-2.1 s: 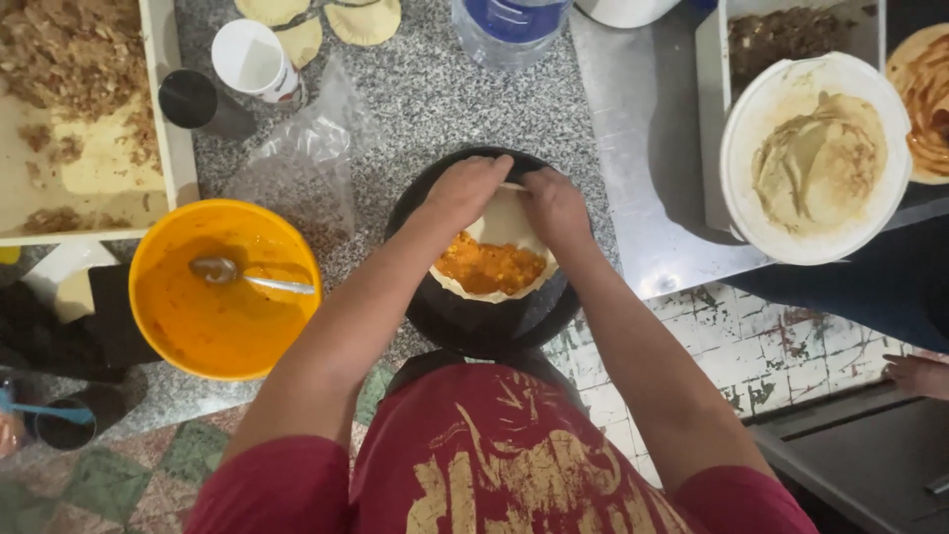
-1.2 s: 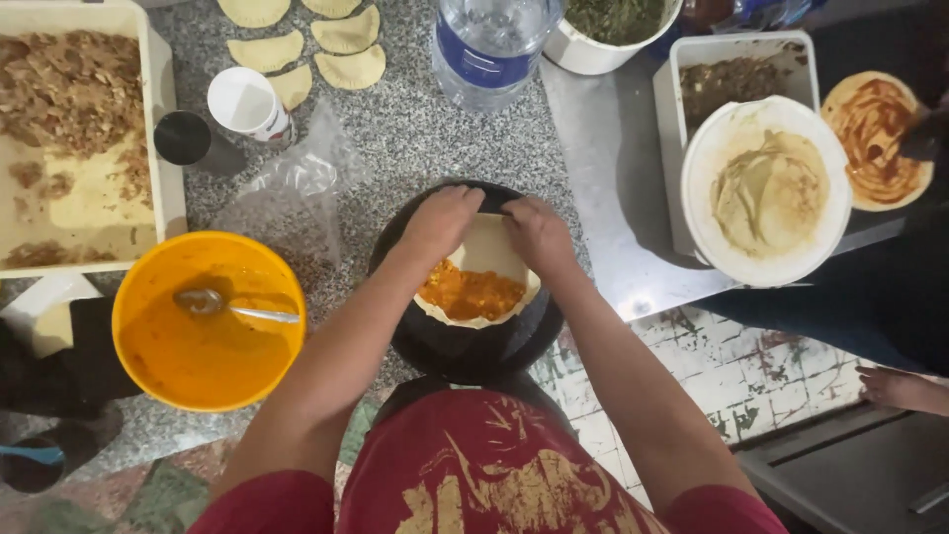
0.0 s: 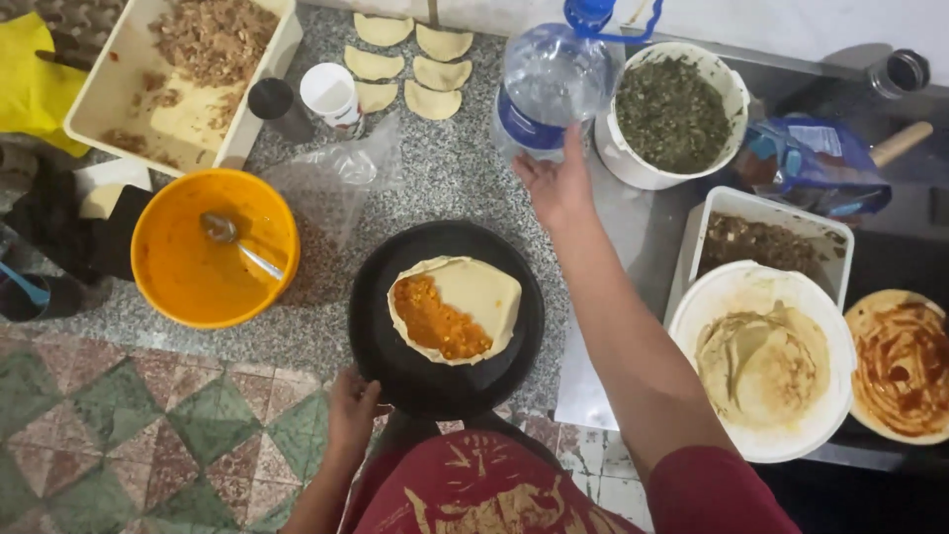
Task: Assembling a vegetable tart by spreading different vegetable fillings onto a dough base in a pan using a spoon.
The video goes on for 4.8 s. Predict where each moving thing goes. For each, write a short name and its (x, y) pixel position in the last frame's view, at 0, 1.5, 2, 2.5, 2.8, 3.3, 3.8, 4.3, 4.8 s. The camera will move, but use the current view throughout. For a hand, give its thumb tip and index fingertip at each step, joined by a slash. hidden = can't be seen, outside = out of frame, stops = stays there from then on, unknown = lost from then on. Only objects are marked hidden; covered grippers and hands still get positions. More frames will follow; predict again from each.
round black pan: (446, 319) (413, 322) (433, 308) (425, 313) (417, 316) (390, 312) stops
tart dough base with filling: (454, 309) (454, 309) (454, 309) (454, 309) (454, 309) (454, 309) (454, 309) (454, 309) (420, 312)
white bucket of chopped greens: (673, 114) (667, 159) (636, 182) (609, 203) (583, 207) (554, 217) stops
metal spoon: (239, 243) (239, 243) (239, 243) (239, 243) (239, 243) (239, 243) (231, 236) (242, 244) (498, 392)
left hand: (374, 381)/(368, 369) (324, 368)/(321, 356) (343, 355)/(336, 342) (339, 356)/(336, 344) (322, 356)/(319, 345) (299, 357)/(298, 347) (227, 392)/(233, 376) (228, 388)/(243, 375) (409, 291)/(418, 271)
right hand: (576, 123)/(560, 128) (649, 203)/(645, 208) unknown

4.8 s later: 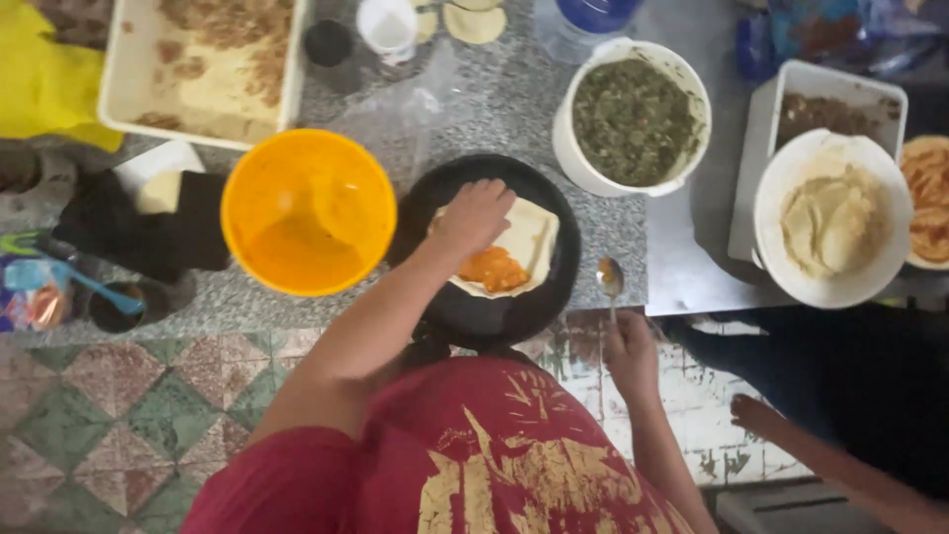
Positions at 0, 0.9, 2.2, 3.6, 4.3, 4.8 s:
metal spoon: (612, 297) (629, 152) (520, 221) (501, 222) (533, 217) (531, 221)
left hand: (504, 223)/(508, 202) (505, 203)/(510, 194) (491, 176)/(524, 185) (437, 209)/(451, 184) (470, 194)/(470, 177) (472, 191)/(481, 172)
right hand: (613, 327)/(613, 314) (642, 157)/(633, 150) (553, 247)/(536, 222) (521, 233)/(508, 223) (555, 229)/(546, 221) (556, 241)/(544, 227)

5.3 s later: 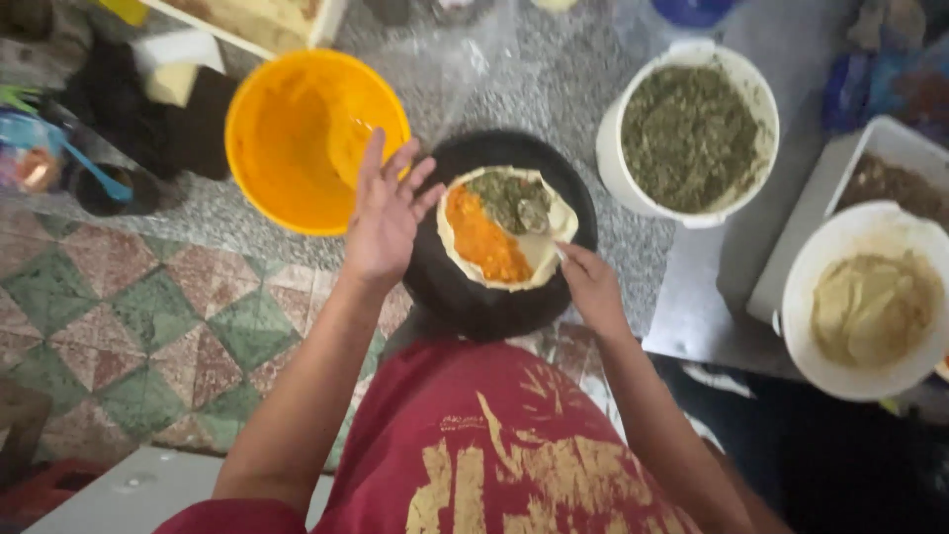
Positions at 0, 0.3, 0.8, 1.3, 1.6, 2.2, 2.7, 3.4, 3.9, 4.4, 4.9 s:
tart dough base with filling: (506, 227) (509, 229) (509, 232) (508, 234) (508, 233) (513, 234) (513, 232) (512, 230) (514, 226) (514, 226) (524, 220)
metal spoon: (546, 233) (543, 219) (633, 223) (670, 200) (665, 194) (635, 231) (563, 251) (575, 239) (687, 204) (690, 194) (690, 194)
left hand: (385, 173)/(384, 129) (487, 187)/(497, 164) (535, 190)/(541, 181) (538, 182)/(540, 183) (546, 184)/(540, 185) (551, 179)/(549, 178) (536, 165)/(541, 162) (545, 172)/(559, 172) outside (412, 280)/(396, 296) (441, 306)/(439, 310)
right hand: (568, 253)/(562, 240) (561, 240)/(555, 231) (654, 260)/(652, 243) (678, 207)/(674, 196) (686, 216)/(680, 201) (656, 262)/(652, 257) (580, 276)/(573, 258) (595, 269)/(584, 253) (700, 247)/(699, 226) (662, 293)/(670, 279) (574, 197)/(570, 169)

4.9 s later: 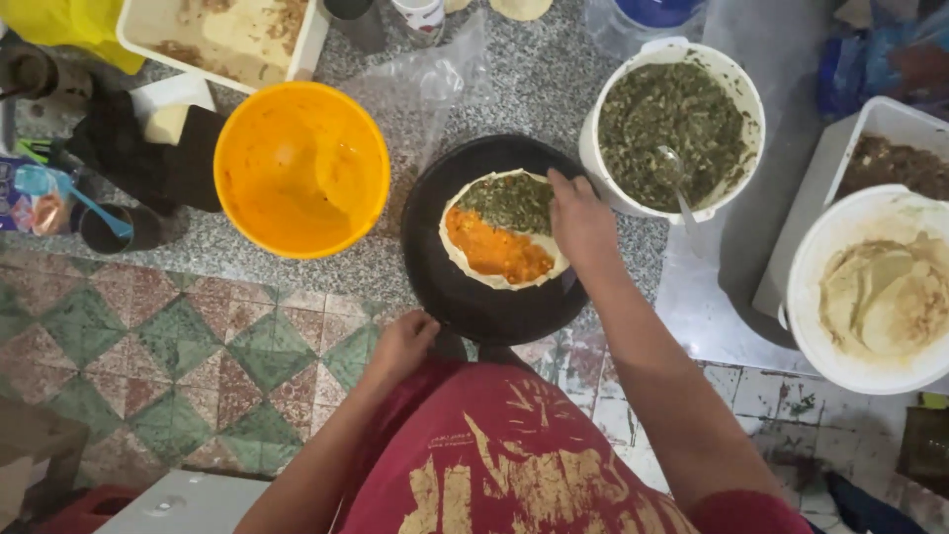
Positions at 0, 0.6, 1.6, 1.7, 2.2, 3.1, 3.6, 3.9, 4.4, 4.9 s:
tart dough base with filling: (507, 228) (489, 223) (512, 255) (510, 255) (510, 250) (508, 247) (511, 252) (512, 255) stops
left hand: (432, 321)/(432, 325) (411, 296)/(417, 296) (552, 204)/(530, 209) (548, 202)/(530, 210) (542, 189)/(555, 191) (535, 193)/(548, 185) (548, 199)/(552, 200) (544, 204)/(561, 201) (549, 205)/(563, 206) (562, 214)/(575, 212)
right hand: (557, 201)/(551, 173) (545, 205)/(541, 195) (588, 276)/(618, 254) (573, 244)/(591, 222) (552, 218)/(551, 213) (551, 210)/(554, 191) (560, 217)/(565, 209) (569, 232)/(574, 226) (570, 236)/(574, 232) (569, 243)/(572, 237)

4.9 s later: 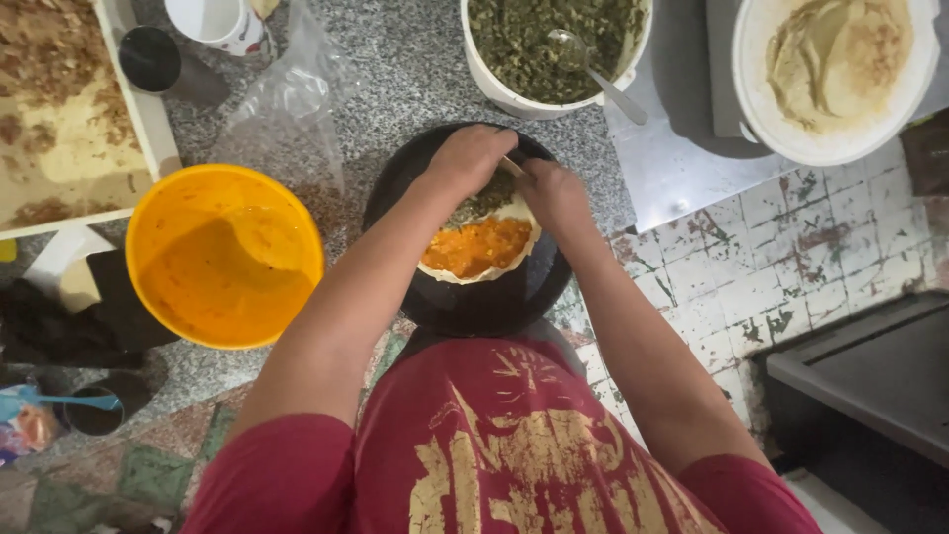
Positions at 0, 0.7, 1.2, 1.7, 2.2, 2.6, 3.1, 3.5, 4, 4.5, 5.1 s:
metal spoon: (592, 71) (592, 71) (592, 71) (592, 71) (579, 79) (535, 80) (546, 74) (534, 206) (532, 222) (504, 223) (501, 230)
left hand: (499, 157)/(509, 148) (503, 174)/(515, 161) (511, 170)/(510, 175) (517, 168)/(518, 175) (499, 141)/(509, 127) (457, 103)/(463, 66) (407, 129)/(409, 91) (404, 147)/(413, 122) (462, 157)/(480, 140) (484, 161)/(494, 147) (480, 152)/(489, 140)
right hand: (521, 178)/(521, 170) (519, 177)/(529, 166) (530, 195)/(536, 184) (584, 147)/(610, 138) (577, 98)/(580, 89) (532, 85)/(535, 78) (580, 89)/(571, 107) (564, 220)/(558, 212) (564, 257)/(556, 250) (532, 259)/(522, 251) (517, 267)/(515, 255)

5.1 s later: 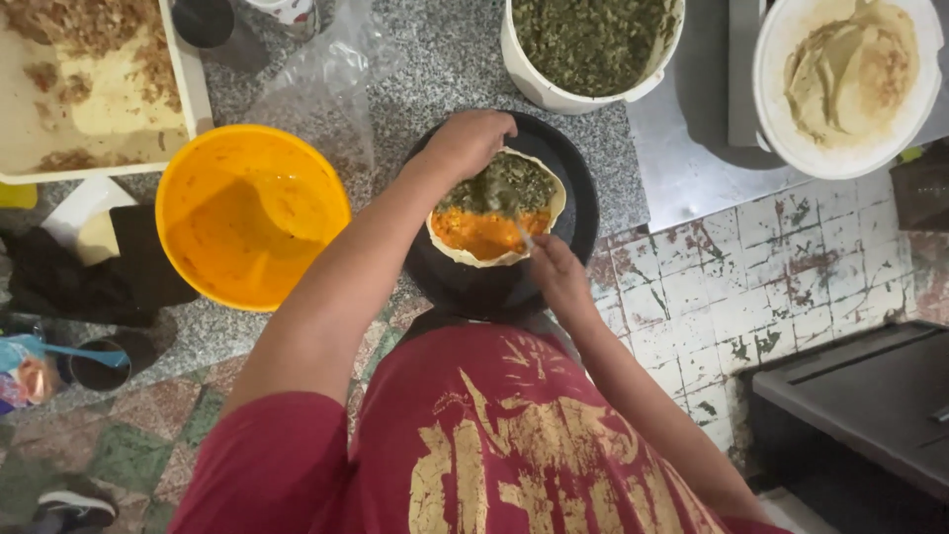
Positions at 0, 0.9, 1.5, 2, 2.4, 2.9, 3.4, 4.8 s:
round black pan: (497, 215) (497, 215) (497, 215) (486, 223) (478, 227) stops
tart dough base with filling: (495, 206) (493, 207) (489, 209) (480, 216) (473, 223) stops
metal spoon: (515, 217) (546, 217) (597, 71) stops
left hand: (504, 135)/(513, 126) (495, 128)/(505, 125) (401, 183)/(397, 152) (382, 228)/(374, 202) (395, 271)/(378, 248) (480, 157)/(485, 134) (474, 153)/(482, 138) (506, 162)/(515, 157)
right hand: (531, 251)/(528, 241) (563, 250)/(550, 243) (641, 65)/(643, 70) (576, 207)/(578, 181) (548, 155)/(544, 125) (504, 152)/(494, 142) (495, 159)/(496, 141) (520, 184)/(523, 176)

